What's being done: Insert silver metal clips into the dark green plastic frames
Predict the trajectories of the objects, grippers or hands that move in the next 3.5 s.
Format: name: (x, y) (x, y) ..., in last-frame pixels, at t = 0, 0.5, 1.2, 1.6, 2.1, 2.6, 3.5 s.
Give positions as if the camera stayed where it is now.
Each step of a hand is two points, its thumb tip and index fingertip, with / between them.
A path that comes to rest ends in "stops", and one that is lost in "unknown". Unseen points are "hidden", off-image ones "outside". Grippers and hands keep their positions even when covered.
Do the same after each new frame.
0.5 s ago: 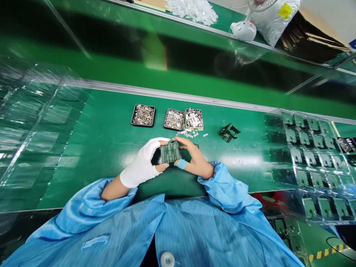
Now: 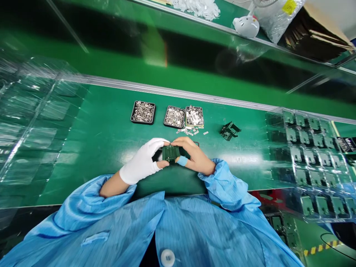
dark green plastic frame: (171, 154) (172, 148) (170, 148) (162, 136) (172, 84) (151, 142) (239, 132)
left hand: (170, 164)/(169, 146) (169, 161)/(163, 133) (169, 159)/(163, 138) (162, 145)/(157, 131) (161, 143)/(162, 132) (148, 145)/(151, 128) (170, 156)/(171, 146)
right hand: (174, 161)/(171, 146) (173, 160)/(176, 133) (173, 161)/(175, 134) (174, 159)/(169, 150) (179, 90)/(176, 92) (162, 161)/(155, 159) (232, 138)/(230, 131)

